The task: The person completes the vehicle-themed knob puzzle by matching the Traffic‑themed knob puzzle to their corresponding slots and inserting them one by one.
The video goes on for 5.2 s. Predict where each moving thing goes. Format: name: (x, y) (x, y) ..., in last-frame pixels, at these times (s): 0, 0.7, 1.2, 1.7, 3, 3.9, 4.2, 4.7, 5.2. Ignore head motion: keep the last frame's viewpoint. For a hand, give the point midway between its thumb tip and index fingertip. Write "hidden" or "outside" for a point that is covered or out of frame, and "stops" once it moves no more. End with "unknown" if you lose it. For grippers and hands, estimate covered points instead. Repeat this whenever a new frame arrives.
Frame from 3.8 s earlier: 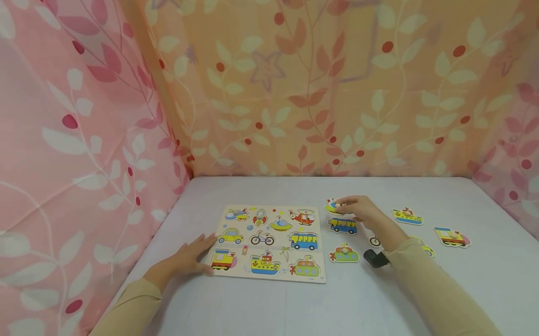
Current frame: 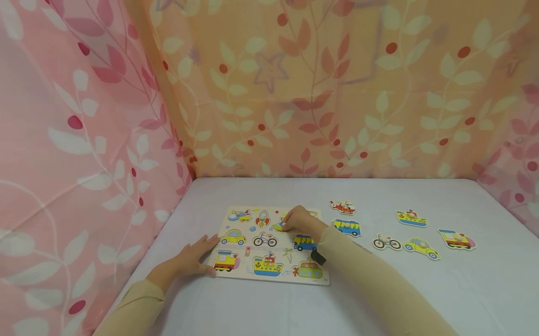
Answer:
red helicopter puzzle piece: (343, 207) (343, 207) (343, 207) (343, 207) (344, 207) (344, 206) (345, 205) (338, 207) (326, 212)
right hand: (281, 228) (304, 213) (329, 203) (342, 201) (343, 208) (344, 206) (345, 204) (337, 206) (324, 211)

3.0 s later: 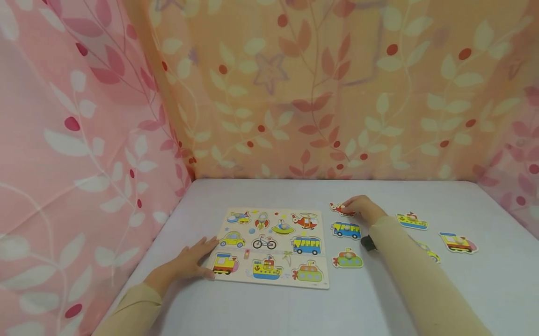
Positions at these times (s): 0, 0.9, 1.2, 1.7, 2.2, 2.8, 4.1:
red helicopter puzzle piece: (344, 209) (344, 208) (345, 207) (338, 209) (325, 214) (312, 219) (305, 221)
right hand: (343, 210) (345, 208) (345, 206) (337, 209) (324, 213) (313, 216) (304, 220)

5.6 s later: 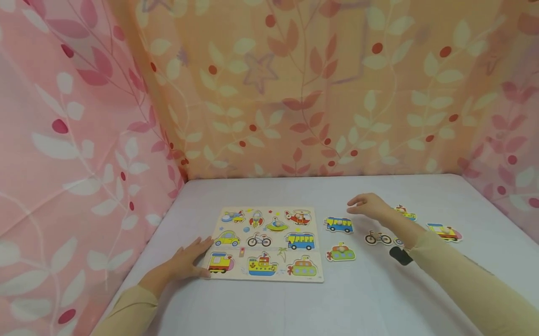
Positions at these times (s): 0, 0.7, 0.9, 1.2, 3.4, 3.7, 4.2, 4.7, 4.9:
yellow car puzzle piece: (402, 241) (402, 241) (402, 241) (402, 241) hidden (397, 227) (379, 225) (361, 223) (355, 223)
right hand: (347, 208) (378, 218) (384, 222) (395, 228) unknown

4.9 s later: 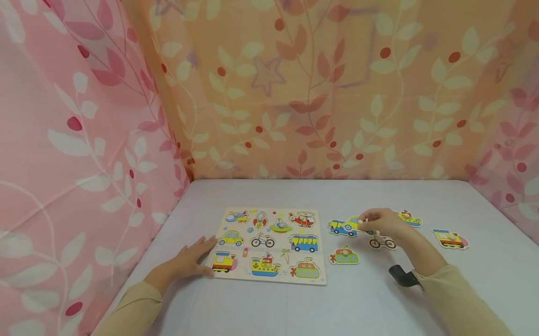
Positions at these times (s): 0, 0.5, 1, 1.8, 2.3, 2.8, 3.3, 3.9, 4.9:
yellow car puzzle piece: (359, 226) (345, 225) (334, 226) (311, 226) (297, 227) (283, 230) (266, 233) (249, 235) (232, 237)
right hand: (358, 226) (343, 226) (330, 227) (309, 226) (296, 227) (281, 230) (266, 233) (248, 235) (231, 238)

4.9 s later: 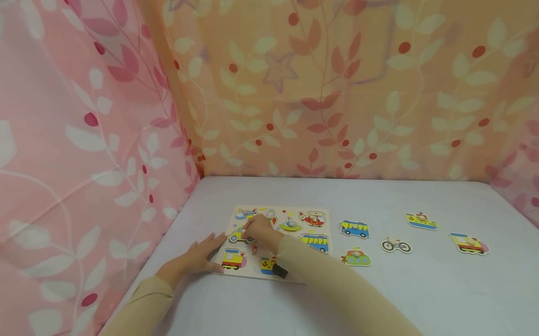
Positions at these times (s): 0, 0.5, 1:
right hand: (240, 236) (239, 236) (251, 224)

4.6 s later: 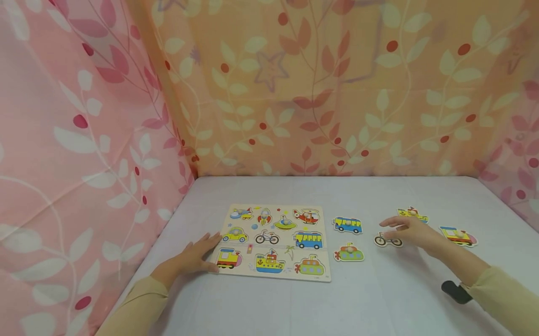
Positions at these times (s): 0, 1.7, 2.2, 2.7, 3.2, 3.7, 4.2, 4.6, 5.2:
bicycle puzzle piece: (388, 240) hidden (380, 229) (361, 229) (341, 229) (325, 231) (311, 231) (300, 231) (281, 234)

